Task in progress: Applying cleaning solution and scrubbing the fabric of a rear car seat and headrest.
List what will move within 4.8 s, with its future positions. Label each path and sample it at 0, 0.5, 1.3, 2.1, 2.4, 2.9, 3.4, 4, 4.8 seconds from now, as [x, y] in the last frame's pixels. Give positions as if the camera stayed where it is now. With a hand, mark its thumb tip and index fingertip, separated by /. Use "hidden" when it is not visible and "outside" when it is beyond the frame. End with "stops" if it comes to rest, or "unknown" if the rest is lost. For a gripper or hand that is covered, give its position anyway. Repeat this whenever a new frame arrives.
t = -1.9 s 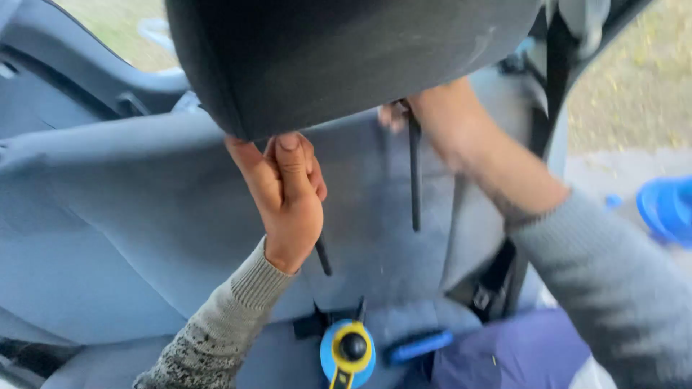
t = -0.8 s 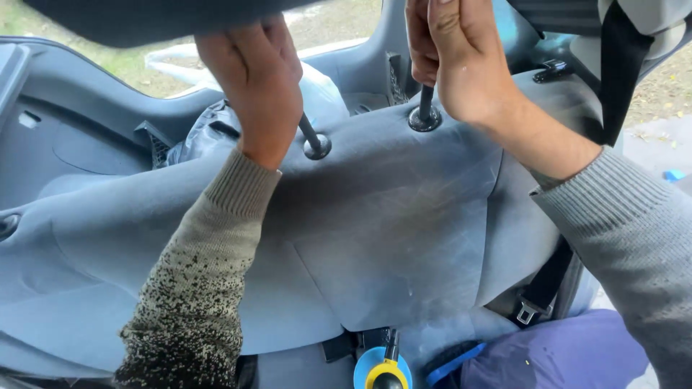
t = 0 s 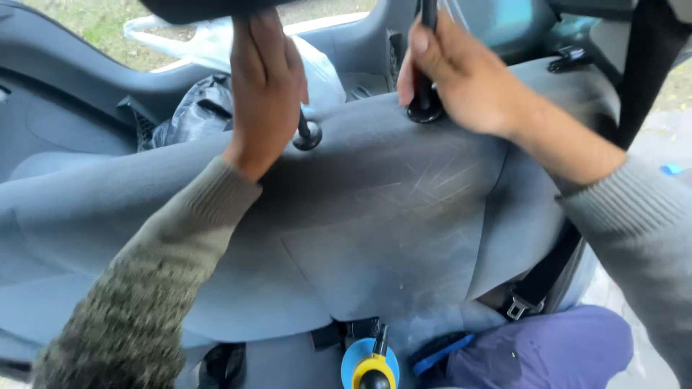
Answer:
dark gray headrest with two posts: [211, 9] [283, 39] hidden hidden hidden hidden hidden hidden hidden
blue and yellow pump sprayer: [370, 367] [370, 367] [369, 373] [371, 386] [376, 366] [375, 357] [379, 350] [384, 352] [339, 371]
left hand: [280, 47]/[287, 53] [283, 70]/[295, 78] [370, 351]/[359, 361] [381, 331]/[369, 351] [375, 326]/[366, 334] [366, 330]/[365, 336] [372, 329]/[368, 331] [377, 342]/[368, 339] [343, 387]/[315, 379]
right hand: [409, 33]/[405, 58] [413, 76]/[423, 63] outside/[355, 332] [362, 382]/[358, 329] [365, 379]/[367, 320] [366, 382]/[369, 322] [370, 370]/[376, 312] [372, 370]/[376, 316] outside/[340, 323]

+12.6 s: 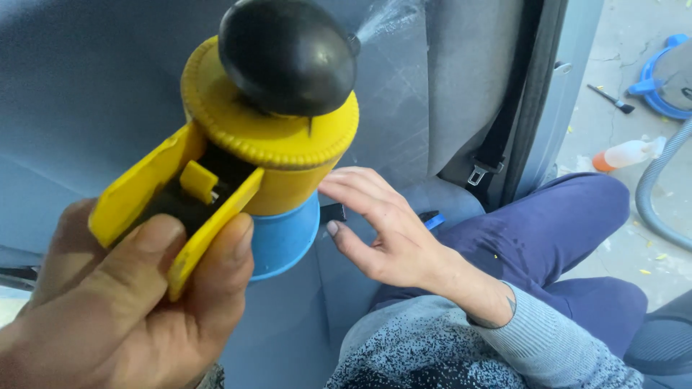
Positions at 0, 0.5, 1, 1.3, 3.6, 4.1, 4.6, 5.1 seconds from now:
blue and yellow pump sprayer: [265, 162] [226, 196] [198, 220] [375, 204] [383, 237] stops
blue scrub brush: [431, 220] [431, 220] [382, 217] [464, 152] outside outside outside [265, 48]
right hand: [334, 232]/[315, 185] [379, 233]/[357, 199] [407, 221]/[390, 206] [454, 167]/[486, 99] unknown

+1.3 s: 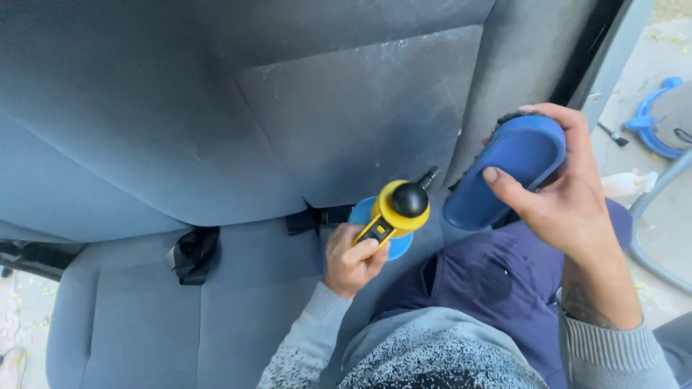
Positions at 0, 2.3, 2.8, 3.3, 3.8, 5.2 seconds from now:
blue and yellow pump sprayer: [391, 218] [395, 252] stops
blue scrub brush: [506, 171] outside outside outside [359, 63] [285, 41]
left hand: [390, 249]/[373, 249] outside [402, 21]/outside [401, 71]/[440, 60] [327, 107]/[355, 95] [350, 71]/[320, 16]

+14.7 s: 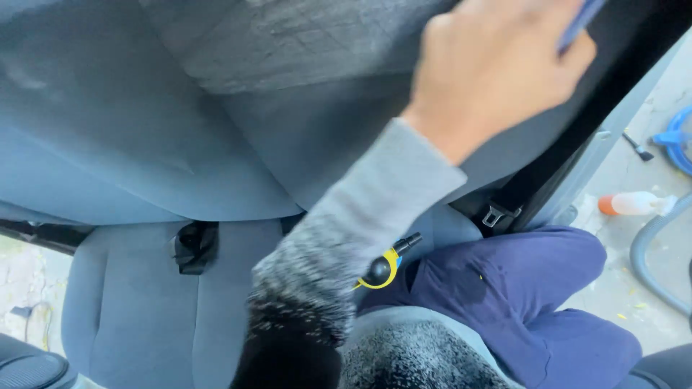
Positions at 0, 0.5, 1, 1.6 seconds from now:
blue and yellow pump sprayer: [381, 269] [381, 269] [381, 269] [334, 254]
blue scrub brush: [578, 24] [356, 55] [305, 94] [306, 235]
left hand: [579, 27]/outside [382, 82]/[384, 30] [320, 128]/[321, 92] [321, 252]/[298, 223]

